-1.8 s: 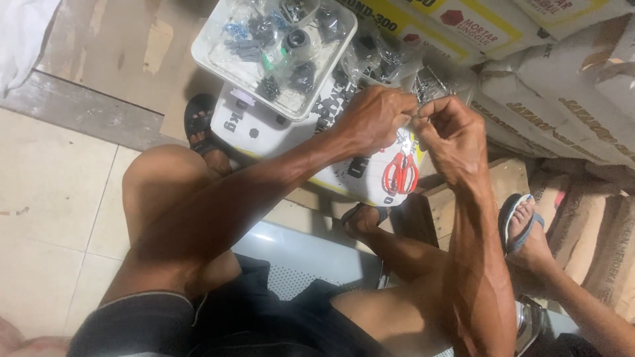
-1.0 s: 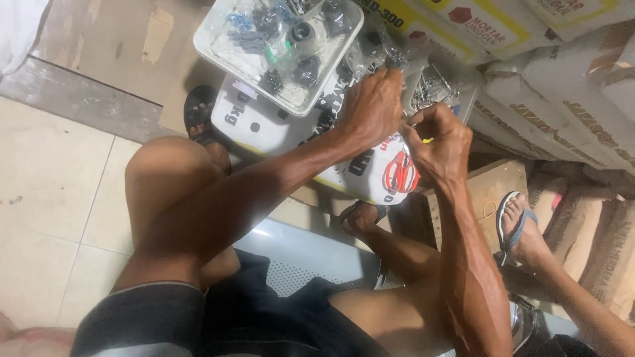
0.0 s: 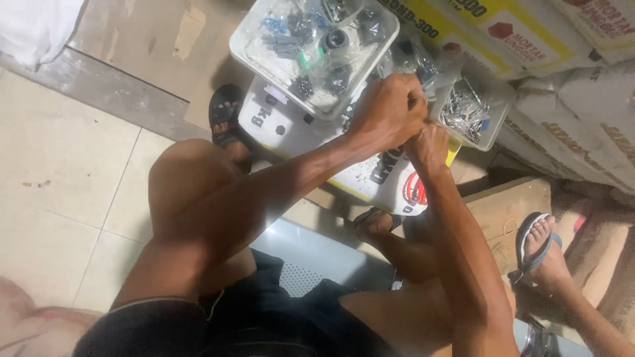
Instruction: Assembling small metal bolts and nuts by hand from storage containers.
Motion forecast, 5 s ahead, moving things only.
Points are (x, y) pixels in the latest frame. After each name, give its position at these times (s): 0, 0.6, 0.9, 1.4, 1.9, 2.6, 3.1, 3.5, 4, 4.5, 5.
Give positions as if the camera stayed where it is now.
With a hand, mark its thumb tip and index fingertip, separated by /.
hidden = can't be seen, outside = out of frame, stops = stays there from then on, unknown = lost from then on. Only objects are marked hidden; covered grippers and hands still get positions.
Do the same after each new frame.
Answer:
small silver bolt: hidden (446, 130) (475, 121) (436, 126) (442, 120) hidden hidden hidden hidden hidden hidden
small silver bolt: hidden hidden hidden hidden hidden hidden hidden hidden (433, 113) (448, 117) (438, 109)
left hand: (421, 108)/(418, 112) (427, 126)/(431, 129) (440, 114)/(442, 128) (426, 125)/(424, 139) (433, 114)/(438, 118) (399, 67)/(411, 65) (431, 87)/(432, 86) (415, 88)/(420, 85) (400, 118)/(403, 123) (442, 106)/(438, 109) (434, 105)/(433, 110)
right hand: (408, 135)/(413, 136) (451, 133)/(445, 119) (477, 127)/(478, 116) (437, 135)/(440, 128) (443, 122)/(446, 125) (422, 134)/(419, 131) (407, 108)/(407, 124) (399, 117)/(405, 116) (434, 129)/(433, 124) (470, 124)/(465, 123) (450, 113)/(452, 104)

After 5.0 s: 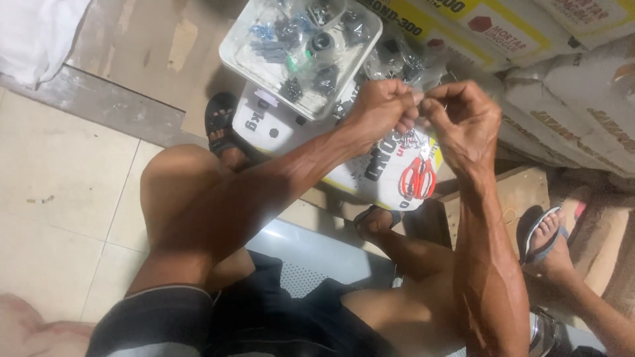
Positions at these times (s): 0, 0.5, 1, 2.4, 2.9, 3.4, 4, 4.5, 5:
small silver bolt: hidden hidden hidden hidden hidden (446, 107) (426, 110) (420, 113) hidden
left hand: (416, 98)/(416, 103) (426, 98)/(429, 104) (411, 120)/(412, 113) (418, 83)/(418, 79) (409, 102)/(416, 95) (421, 94)/(418, 108) (416, 100)/(418, 107) (413, 97)/(414, 102) (381, 121)/(378, 119)
right hand: (430, 104)/(432, 95) (426, 114)/(434, 107) (417, 136)/(422, 131) (380, 121)/(386, 124) (400, 109)/(404, 116) (464, 117)/(466, 107) (432, 111)/(433, 109) (429, 121)/(426, 125) (410, 137)/(410, 132)

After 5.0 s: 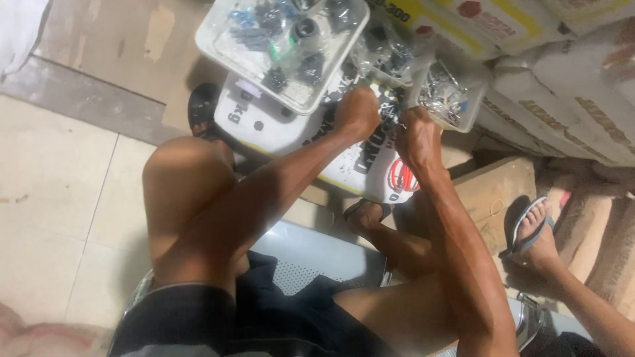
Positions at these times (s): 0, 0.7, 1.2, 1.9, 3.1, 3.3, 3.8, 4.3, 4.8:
small silver bolt: hidden hidden hidden (446, 83) (453, 111) (474, 119) (490, 118) (452, 113) (431, 89)
left hand: (372, 112)/(369, 109) (403, 74)/(410, 70) (407, 79)/(412, 78) (424, 97)/(423, 102) (379, 103)/(379, 108) (361, 107)/(358, 113) (361, 114)/(355, 122) (396, 104)/(399, 100) (411, 81)/(410, 70)
right hand: (401, 128)/(401, 123) (374, 112)/(380, 103) (392, 117)/(404, 104) (455, 89)/(452, 80) (449, 112)/(452, 107) (470, 120)/(472, 121) (483, 117)/(485, 118) (460, 120)/(458, 108) (446, 109)/(441, 95)

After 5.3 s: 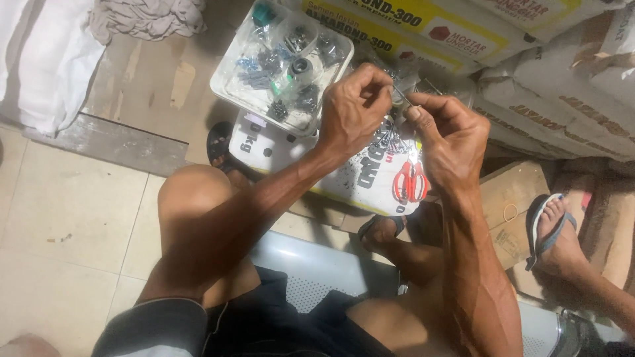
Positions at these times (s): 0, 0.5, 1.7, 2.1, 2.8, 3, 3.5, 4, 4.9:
small silver bolt: hidden hidden hidden hidden (433, 128) (426, 125) (387, 112) (395, 108) (392, 117)
left hand: (384, 86)/(389, 88) (399, 107)/(407, 110) (398, 101)/(398, 109) (385, 117)/(386, 123) (350, 138)/(347, 140) (362, 119)/(360, 125) (371, 93)/(377, 95) (382, 94)/(382, 97) (387, 112)/(390, 122)
right hand: (410, 107)/(409, 99) (412, 105)/(415, 87) (384, 139)/(379, 147) (382, 148)/(383, 148) (433, 135)/(429, 122) (430, 133)/(424, 119) (395, 120)/(394, 111) (402, 113)/(401, 110) (397, 117)/(398, 118)

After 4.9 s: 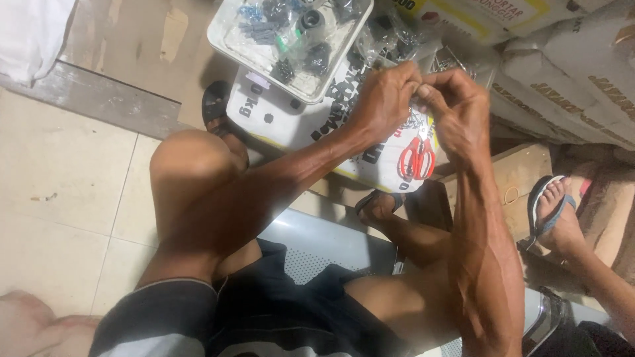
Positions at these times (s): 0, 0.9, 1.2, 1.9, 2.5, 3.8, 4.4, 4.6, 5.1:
small silver bolt: hidden hidden hidden (411, 91) (463, 79) (426, 77) hidden hidden hidden
left hand: (411, 82)/(414, 93) (398, 83)/(394, 90) (374, 120)/(372, 116) (361, 108)/(360, 113) (399, 92)/(406, 86) (413, 78)/(423, 72) (399, 90)/(395, 85) (396, 88)/(393, 86) (388, 96)/(383, 95)
right hand: (422, 88)/(424, 89) (378, 97)/(385, 98) (382, 102)/(385, 100) (416, 96)/(413, 87) (469, 82)/(464, 64) (437, 78)/(433, 59) (376, 120)/(390, 100) (395, 113)/(406, 106) (397, 111)/(398, 105)

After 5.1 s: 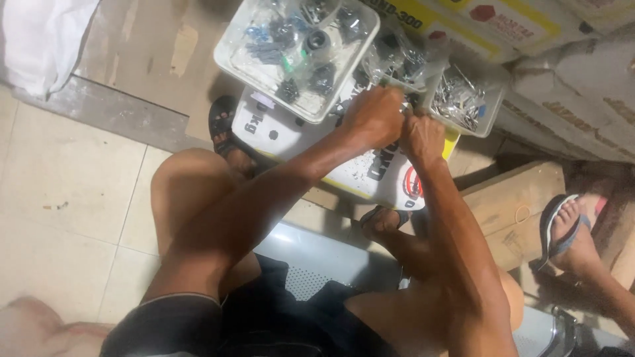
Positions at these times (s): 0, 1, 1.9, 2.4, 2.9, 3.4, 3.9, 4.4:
small silver bolt: hidden (480, 127) (442, 113) (446, 103) hidden hidden hidden hidden
small black washer: hidden hidden (422, 98) (439, 102) hidden hidden hidden hidden
left hand: (397, 117)/(392, 115) (385, 116)/(385, 124) (421, 91)/(414, 83) (434, 100)/(441, 105) (409, 127)/(407, 117) (398, 126)/(395, 128) (360, 139)/(362, 136) (349, 141)/(364, 118)
right hand: (406, 127)/(407, 121) (487, 121)/(484, 122) (454, 129)/(447, 108) (451, 109)/(461, 92) (404, 130)/(404, 127) (405, 143)/(405, 142) (409, 139)/(408, 136) (496, 128)/(502, 137)

